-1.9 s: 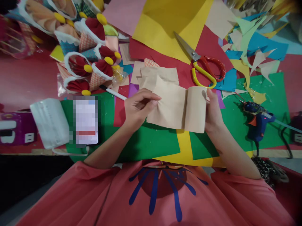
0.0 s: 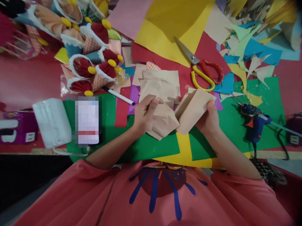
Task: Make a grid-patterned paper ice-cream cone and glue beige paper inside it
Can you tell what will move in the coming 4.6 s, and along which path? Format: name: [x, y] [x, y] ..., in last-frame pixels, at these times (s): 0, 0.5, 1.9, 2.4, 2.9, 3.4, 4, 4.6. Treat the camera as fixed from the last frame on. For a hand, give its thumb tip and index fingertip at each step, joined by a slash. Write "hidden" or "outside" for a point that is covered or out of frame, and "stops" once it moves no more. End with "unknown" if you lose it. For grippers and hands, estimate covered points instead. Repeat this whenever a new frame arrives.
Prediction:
beige paper roll: [194, 111] [194, 113] [195, 38] stops
beige paper square: [159, 90] [159, 90] [159, 90] [159, 90] [159, 90] [159, 90] [159, 90] [158, 98]
beige paper square: [162, 121] [165, 129] [176, 104] [173, 116] [176, 114] [174, 119] [174, 123] [213, 64]
left hand: [160, 98]/[164, 104] [175, 120]/[172, 121] [162, 101]/[160, 95] [161, 102]/[163, 100] [163, 124]/[165, 124] [164, 136]/[167, 135] [165, 144]/[165, 136] [151, 113]/[154, 113]
right hand: [210, 100]/[183, 95] [203, 97]/[191, 95] [189, 99]/[188, 95] [194, 116]/[187, 114] [175, 133]/[171, 133] [177, 141]/[172, 141] [183, 138]/[176, 138] [214, 103]/[229, 83]

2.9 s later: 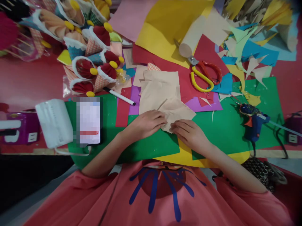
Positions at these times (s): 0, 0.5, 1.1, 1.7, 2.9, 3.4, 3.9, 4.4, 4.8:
beige paper square: [157, 94] [157, 94] [157, 94] [158, 98] [172, 121] [172, 121] [178, 121] stops
beige paper square: [176, 114] [174, 119] [173, 122] [211, 65] stops
left hand: [163, 123]/[165, 124] [164, 135]/[167, 135] [165, 143]/[165, 135] [151, 113]/[154, 113] [156, 127]/[154, 130] [155, 126]/[156, 125] [176, 136]/[176, 119] [176, 131]/[174, 113] [176, 129]/[172, 112]
right hand: [175, 132]/[171, 132] [177, 140]/[172, 140] [183, 138]/[176, 137] [213, 103]/[226, 83] [186, 130]/[186, 131] [187, 126]/[188, 131] [186, 125]/[188, 131] stops

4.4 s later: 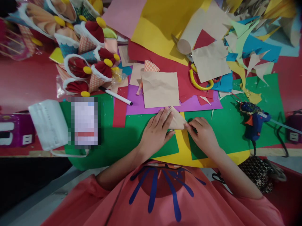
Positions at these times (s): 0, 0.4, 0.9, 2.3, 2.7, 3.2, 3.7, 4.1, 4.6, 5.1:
beige paper square: [176, 119] [175, 119] [174, 118] [175, 117] [176, 119] [172, 119] [171, 119] [172, 118] [174, 113] [180, 110]
left hand: [174, 131]/[172, 113] [174, 129]/[171, 111] [172, 128]/[174, 114] [171, 125]/[170, 109] [168, 124]/[170, 109] [154, 124]/[162, 112] [147, 125]/[154, 111] [159, 131]/[167, 129] [174, 127]/[173, 122] [172, 115]/[171, 116]
right hand: [185, 124]/[188, 130] [185, 122]/[189, 129] [184, 120]/[188, 127] [180, 136]/[173, 129] [187, 139]/[181, 130] [189, 138]/[184, 128] [188, 131]/[185, 128] [186, 127]/[187, 131] [183, 127]/[184, 125] [189, 113]/[189, 104]

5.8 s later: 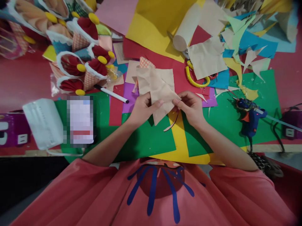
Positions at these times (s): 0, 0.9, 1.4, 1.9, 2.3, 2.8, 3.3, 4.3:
beige paper square: [161, 95] [163, 93] [164, 97] [166, 105] [167, 105] [168, 106] [165, 115] [164, 111]
left hand: [166, 101]/[162, 98] [161, 95]/[160, 94] [161, 96]/[161, 95] [159, 95]/[162, 94] [158, 99]/[164, 97] [158, 100]/[166, 102] [165, 108]/[167, 112] [170, 105]/[163, 108]
right hand: [173, 99]/[177, 101] [178, 93]/[179, 93] [180, 95]/[182, 94] [181, 94]/[180, 92] [180, 93]/[181, 92] [182, 93]/[182, 92] [175, 98]/[171, 100] [169, 103]/[172, 109]

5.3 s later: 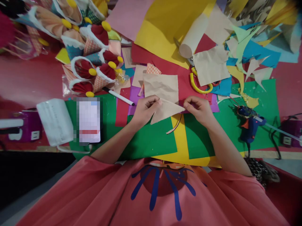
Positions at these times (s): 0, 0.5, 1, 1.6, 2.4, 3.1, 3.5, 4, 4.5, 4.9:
beige paper square: [165, 110] [165, 110] [172, 110] [182, 106] [179, 108] [179, 107] [178, 110] [176, 112] [176, 115] [175, 115]
left hand: [162, 101]/[155, 109] [162, 101]/[155, 109] [171, 104]/[164, 112] [174, 108]/[170, 113] [172, 108]/[166, 108] [167, 105]/[164, 104] [169, 108]/[163, 106] [168, 106]/[165, 105] stops
right hand: [181, 103]/[184, 108] [179, 106]/[182, 111] [172, 110]/[175, 112] [170, 111]/[174, 107] [173, 108]/[175, 108] [176, 107]/[175, 103] [176, 108]/[174, 105] [175, 109]/[171, 106] [178, 111]/[171, 107] [180, 112]/[170, 112]

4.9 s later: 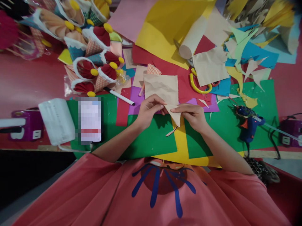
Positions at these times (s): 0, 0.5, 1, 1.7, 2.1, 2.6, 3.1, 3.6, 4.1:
beige paper square: [175, 115] [176, 115] [173, 110] [177, 111] [179, 112] [179, 117] [179, 120] [175, 121] [176, 120]
left hand: [167, 105]/[163, 105] [165, 105]/[166, 105] [170, 104]/[163, 100] [175, 112]/[171, 112] [170, 107]/[172, 110] [170, 109]/[169, 111] [174, 115]/[172, 111] [169, 113]/[168, 113] [171, 110]/[167, 116]
right hand: [180, 111]/[170, 111] [180, 111]/[174, 114] [173, 114]/[174, 110] [172, 112]/[174, 112] [175, 109]/[177, 112] [175, 111]/[177, 112] [176, 112]/[176, 114] [173, 114]/[176, 115] [173, 114]/[175, 115]

